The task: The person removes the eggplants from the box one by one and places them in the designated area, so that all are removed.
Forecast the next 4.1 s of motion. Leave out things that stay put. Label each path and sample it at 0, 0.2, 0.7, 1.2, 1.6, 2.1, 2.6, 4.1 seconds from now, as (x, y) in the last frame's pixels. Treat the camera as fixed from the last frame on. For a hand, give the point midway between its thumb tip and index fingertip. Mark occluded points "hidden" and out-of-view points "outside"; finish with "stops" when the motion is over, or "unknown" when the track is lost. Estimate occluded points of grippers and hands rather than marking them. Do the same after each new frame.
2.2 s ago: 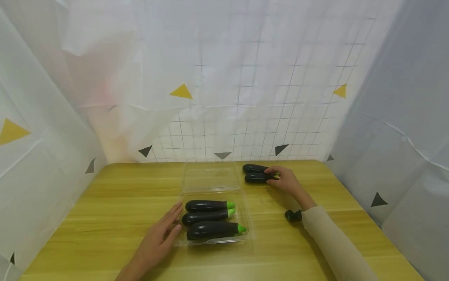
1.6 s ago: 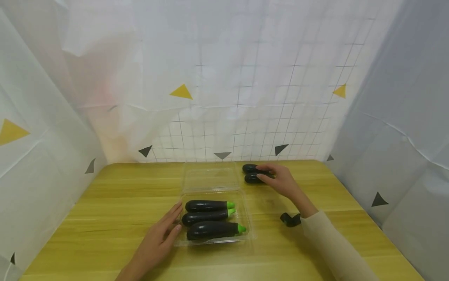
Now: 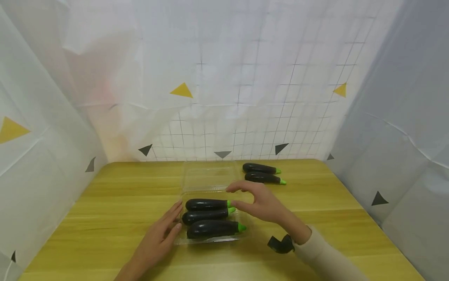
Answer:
dark purple eggplant with green stem: (215, 227) (215, 227) (215, 227) (214, 226) (215, 226) (215, 224) (216, 223) (220, 217)
right hand: (233, 198) (230, 206) (223, 218) (221, 222) (220, 227) (219, 224) (220, 223) (224, 217)

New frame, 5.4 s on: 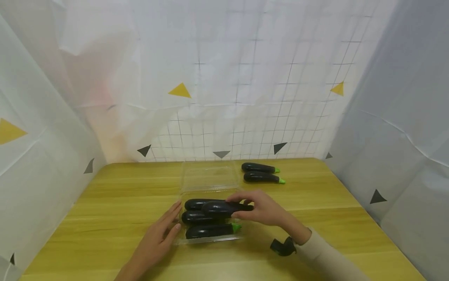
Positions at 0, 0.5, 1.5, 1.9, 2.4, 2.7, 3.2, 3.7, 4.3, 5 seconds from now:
dark purple eggplant with green stem: (230, 208) (233, 204) (241, 201) (245, 197) (250, 194) (252, 192) (256, 189) (259, 187) (263, 186) (264, 186)
right hand: (234, 209) (237, 205) (246, 201) (250, 197) (254, 194) (256, 193) (259, 189) (263, 187) (266, 185) (268, 186)

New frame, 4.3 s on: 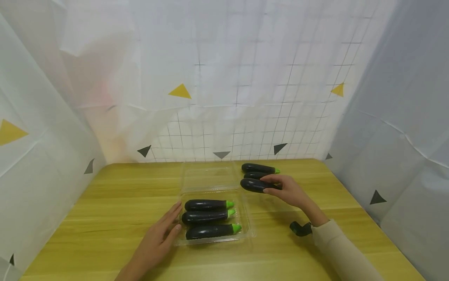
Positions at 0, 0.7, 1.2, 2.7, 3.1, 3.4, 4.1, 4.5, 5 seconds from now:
right hand: (266, 186) (268, 187) (267, 186) (272, 185) (272, 185) (270, 184) (263, 182) (255, 185) (247, 191)

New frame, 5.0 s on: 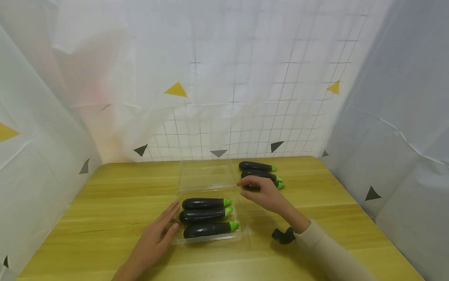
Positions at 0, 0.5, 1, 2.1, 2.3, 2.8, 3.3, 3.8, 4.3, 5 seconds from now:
dark purple eggplant with green stem: (204, 215) (204, 215) (204, 215) (204, 215) (205, 216) (205, 216) (206, 212) (208, 207) (211, 202) (217, 199)
right hand: (244, 189) (234, 196) (224, 202) (217, 216) (217, 217) (217, 215) (218, 211) (220, 207) (224, 201) (229, 200)

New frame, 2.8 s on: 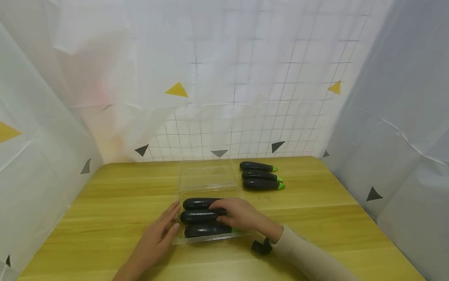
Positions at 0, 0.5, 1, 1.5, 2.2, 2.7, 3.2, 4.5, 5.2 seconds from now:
dark purple eggplant with green stem: (206, 215) (206, 212) (208, 207) (212, 202) (217, 199) (220, 196) (225, 196) (235, 192) (244, 188)
right hand: (218, 215) (219, 211) (221, 207) (225, 201) (230, 200) (233, 197) (236, 197) (247, 193) (257, 190)

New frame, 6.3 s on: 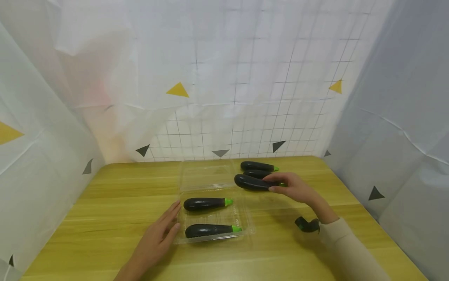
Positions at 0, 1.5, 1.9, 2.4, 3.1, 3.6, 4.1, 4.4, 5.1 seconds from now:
dark purple eggplant with green stem: (259, 183) (268, 191) stops
right hand: (271, 185) (280, 192) (280, 194) (279, 194) (280, 194) (282, 192) (281, 192) (281, 192) (273, 187)

